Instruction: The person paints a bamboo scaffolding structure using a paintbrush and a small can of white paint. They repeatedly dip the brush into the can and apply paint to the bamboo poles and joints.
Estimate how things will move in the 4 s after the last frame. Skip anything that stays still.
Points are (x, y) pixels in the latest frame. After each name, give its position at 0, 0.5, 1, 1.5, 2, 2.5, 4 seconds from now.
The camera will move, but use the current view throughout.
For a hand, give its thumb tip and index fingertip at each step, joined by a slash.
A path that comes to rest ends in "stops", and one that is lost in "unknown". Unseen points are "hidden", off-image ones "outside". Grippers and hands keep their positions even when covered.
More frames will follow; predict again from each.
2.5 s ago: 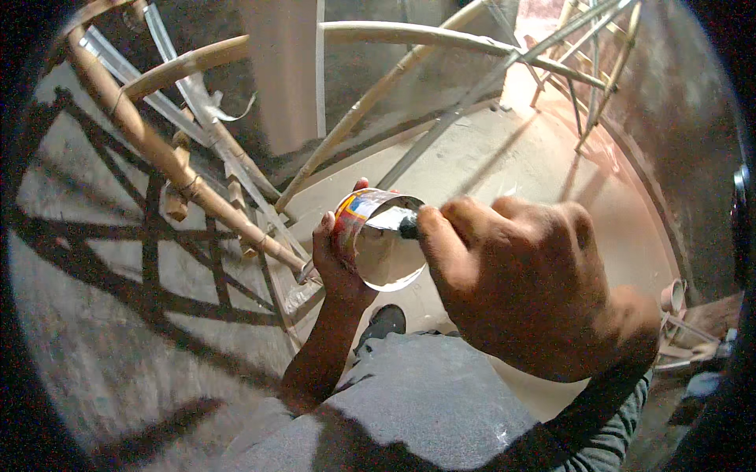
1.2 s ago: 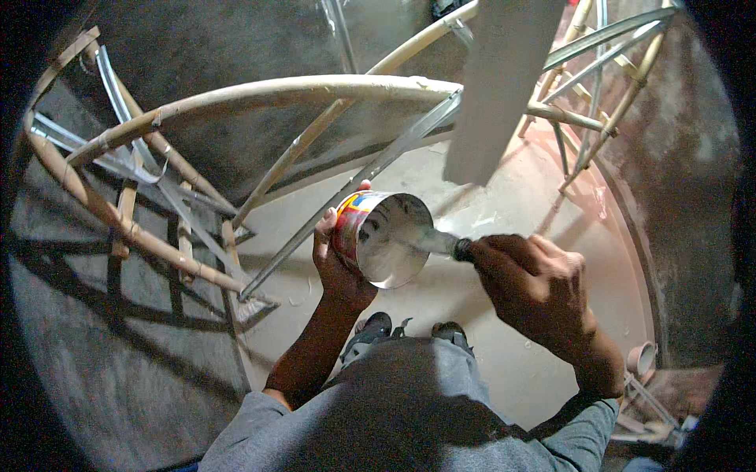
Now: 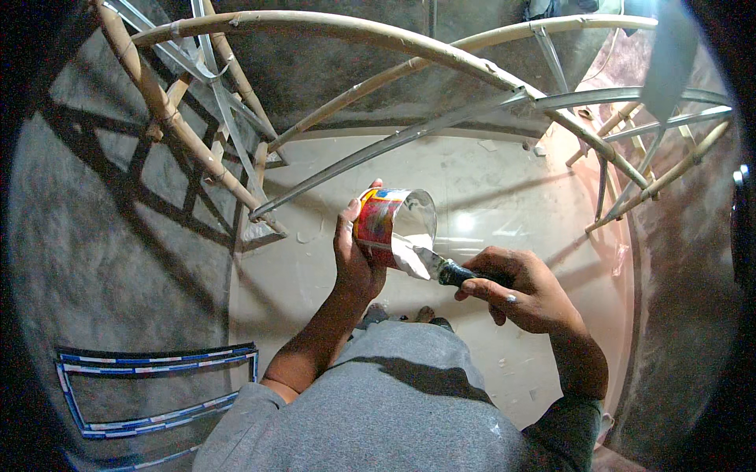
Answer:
small red-labelled tin can: (393, 228) (391, 225) (395, 218) (448, 205) (571, 186) (591, 169) (553, 162)
putty knife with green-black handle: (444, 270) (485, 244) (512, 203) (660, 192) hidden hidden hidden
left hand: (352, 201)/(379, 182) (346, 201)/(378, 185) (352, 190)/(384, 178) (414, 171)/(444, 167) (557, 157)/(568, 159) (578, 146)/(586, 144) (545, 148)/(545, 137)
right hand: (469, 285)/(464, 281) (513, 255)/(496, 254) (533, 232)/(511, 214) (663, 225)/(648, 196) unknown

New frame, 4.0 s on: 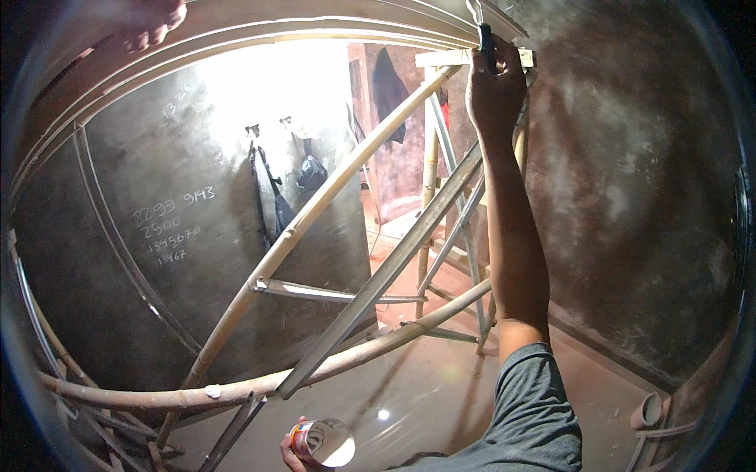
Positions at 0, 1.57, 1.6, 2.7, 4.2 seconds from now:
small red-labelled tin can: (323, 444) (304, 468) (304, 468) (357, 424) outside
putty knife with green-black handle: (484, 29) (375, 17) (358, 19) (530, 59) outside
left hand: (304, 441)/(301, 425) (314, 467)/(284, 452) (316, 467)/(285, 452) (320, 419)/(335, 402) outside
right hand: (475, 51)/(487, 40) (365, 56)/(385, 34) (361, 64)/(378, 39) (521, 70)/(531, 67) outside

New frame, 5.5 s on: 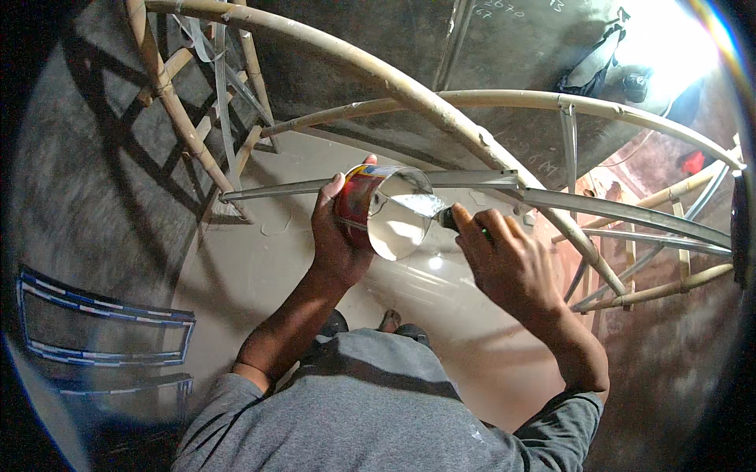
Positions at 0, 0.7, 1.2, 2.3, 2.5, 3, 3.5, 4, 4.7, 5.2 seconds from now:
small red-labelled tin can: (384, 212) (303, 197) (310, 191) (262, 184) (245, 172) (246, 153) (248, 161) (252, 180) (239, 185) (218, 181)
putty knife with green-black handle: (441, 215) (318, 243) hidden hidden (209, 85) (253, 194) (260, 165) hidden hidden hidden
left hand: (336, 177)/(377, 161) (274, 170)/(304, 158) (287, 172)/(310, 160) (245, 155)/(267, 147) (224, 153)/(249, 141) (220, 130)/(246, 116) (232, 146)/(241, 129) (223, 163)/(244, 151) (212, 172)/(229, 158) (196, 169)/(210, 158)
right hand: (471, 245)/(463, 212) (329, 259)/(327, 250) unknown

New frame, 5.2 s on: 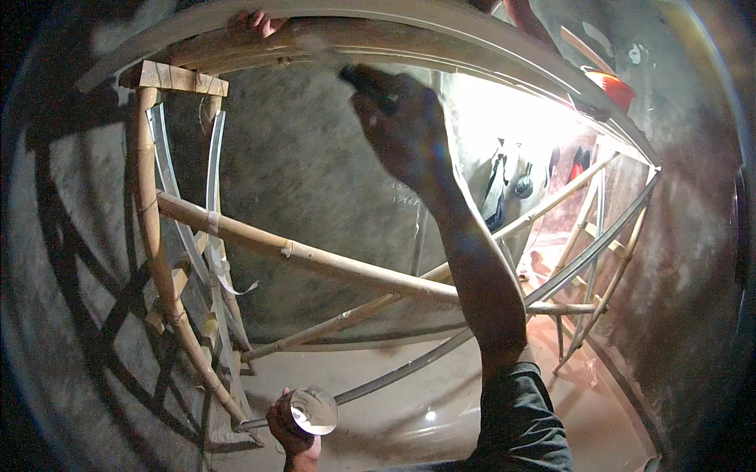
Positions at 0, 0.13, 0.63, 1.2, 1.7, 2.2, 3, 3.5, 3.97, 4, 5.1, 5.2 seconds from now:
small red-labelled tin can: (311, 412) (295, 411) (275, 385) (287, 372) (270, 364) (235, 380) (221, 388) (215, 394) (226, 392) (227, 392) (203, 383) (204, 375)
putty knife with green-black handle: (347, 72) (293, 172) (309, 379) (334, 388) (343, 251) (403, 2) (261, 23) (202, 56) (374, 12) (369, 15) (274, 166) (231, 279)
left hand: (277, 407)/(288, 394) (267, 411)/(271, 402) (233, 378)/(248, 357) (255, 371)/(261, 345) (243, 356)/(252, 343) (218, 371)/(218, 354) (224, 395)/(208, 368) (198, 384)/(204, 372) (196, 377)/(213, 370) (197, 376)/(214, 369) (190, 370)/(198, 360) (182, 362)/(192, 353)
right hand: (368, 95)/(362, 75) (317, 198)/(303, 186) (337, 389)/(317, 374) (353, 377)/(344, 396) (370, 269)/(345, 255) (390, 17)/(412, 7) (259, 47)/(268, 25) (199, 76)/(219, 54) (361, 33)/(384, 15) (356, 37)/(378, 17) (276, 201)/(284, 169) (230, 291)/(238, 259)

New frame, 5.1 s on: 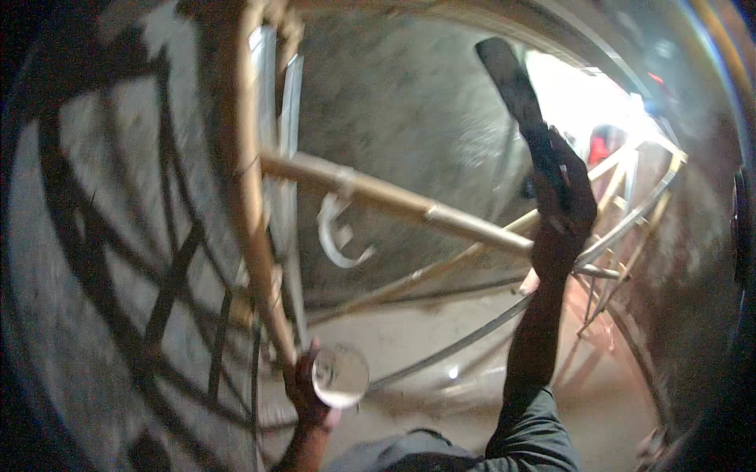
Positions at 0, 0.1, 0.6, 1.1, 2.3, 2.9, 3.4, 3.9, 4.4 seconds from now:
small red-labelled tin can: (337, 376) (340, 367) (307, 357) (304, 354) (272, 372) (270, 371) (228, 350) (239, 352) (232, 352)
putty knife with green-black handle: (534, 132) (478, 255) (325, 367) (350, 369) outside outside (248, 330) (274, 386) (297, 176)
left hand: (320, 364)/(323, 348) (305, 357)/(315, 341) (262, 348)/(282, 320) (263, 345)/(279, 318) (241, 370)/(244, 348) (238, 368)/(242, 346) (183, 351)/(195, 320) (205, 357)/(209, 320) (202, 359)/(205, 335)
right hand: (539, 170)/(546, 139) (487, 269)/(487, 229) (367, 381)/(345, 366) (379, 381)/(363, 366) outside (326, 7)/outside (291, 339)/(259, 326) (294, 394)/(281, 384) (322, 203)/(290, 196)

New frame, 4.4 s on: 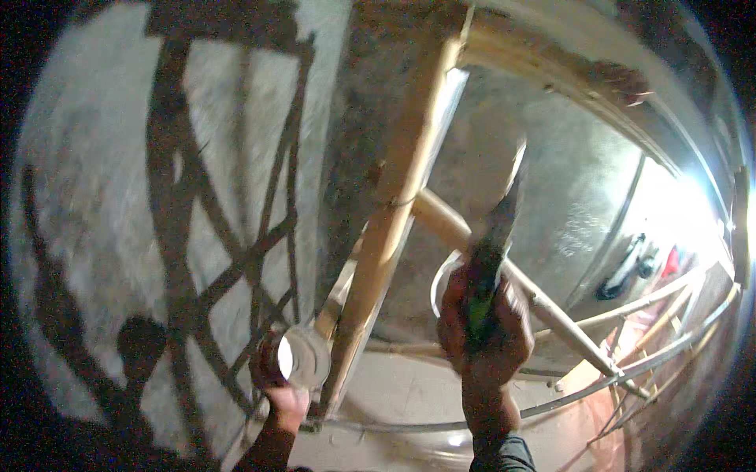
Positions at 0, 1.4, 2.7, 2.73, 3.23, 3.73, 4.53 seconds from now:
small red-labelled tin can: (295, 358) (217, 329) (227, 323) (229, 325) (227, 342) (215, 344) (232, 352)
putty knife with green-black handle: (489, 248) (232, 204) (253, 284) (261, 266) outside outside outside
left hand: (261, 353)/(273, 332) (188, 318)/(208, 301) (191, 322)/(208, 299) (192, 322)/(209, 300) (195, 332)/(212, 318) (188, 333)/(202, 321) (209, 332)/(225, 320)
right hand: (511, 280)/(470, 260) (244, 220)/(247, 198) (273, 298)/(252, 308) (279, 283)/(257, 288) outside (314, 4)/outside outside

